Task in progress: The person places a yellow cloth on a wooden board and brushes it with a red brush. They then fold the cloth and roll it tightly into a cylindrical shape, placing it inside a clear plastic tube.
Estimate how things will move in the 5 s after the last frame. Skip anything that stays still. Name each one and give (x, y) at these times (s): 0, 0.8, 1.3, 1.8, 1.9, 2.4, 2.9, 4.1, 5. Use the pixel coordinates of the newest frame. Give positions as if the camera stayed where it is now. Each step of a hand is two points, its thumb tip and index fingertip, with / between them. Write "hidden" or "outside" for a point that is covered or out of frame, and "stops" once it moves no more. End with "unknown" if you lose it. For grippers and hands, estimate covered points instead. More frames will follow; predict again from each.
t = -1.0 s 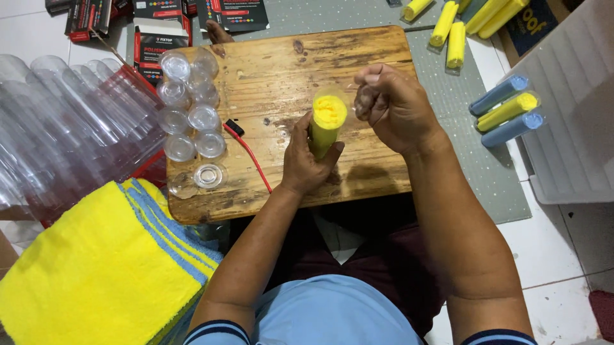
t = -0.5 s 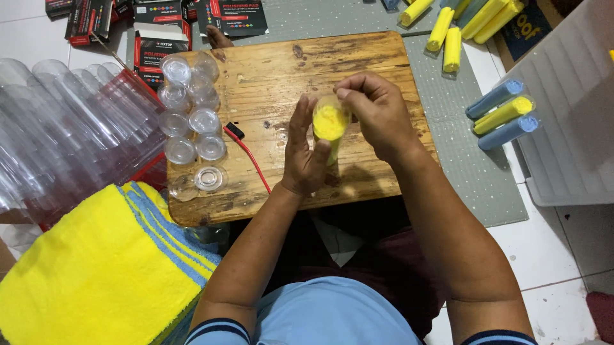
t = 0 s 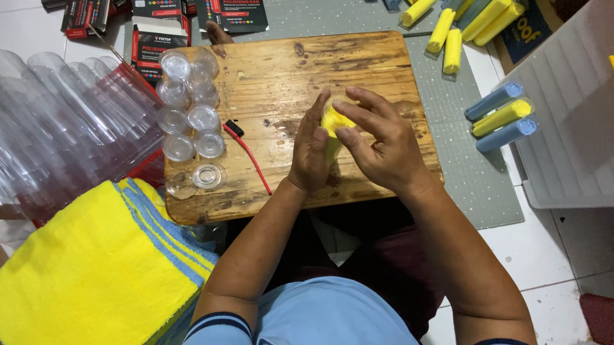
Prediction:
clear plastic tube with rolled yellow cloth: (335, 130) (337, 133) (338, 131) (335, 129) (335, 132) (335, 136) (353, 144) (514, 151) (514, 153)
clear round plastic lid: (339, 110) (343, 117) (342, 117) (339, 116) (337, 118) (340, 120) (360, 125) (524, 148) (524, 149)
left hand: (322, 131)/(324, 94) (321, 128)/(331, 93) (322, 117)/(330, 98) (318, 115)/(328, 98) (319, 115)/(329, 97) (321, 114)/(336, 96) (340, 121)/(349, 96) (511, 179)/(502, 167) (498, 187)/(493, 172)
right hand: (341, 129)/(337, 104) (335, 138)/(327, 114) (332, 140)/(346, 94) (330, 139)/(331, 105) (330, 139)/(330, 105) (330, 140)/(329, 114) (353, 145)/(357, 116) (513, 152)/(537, 138) (502, 149)/(537, 137)

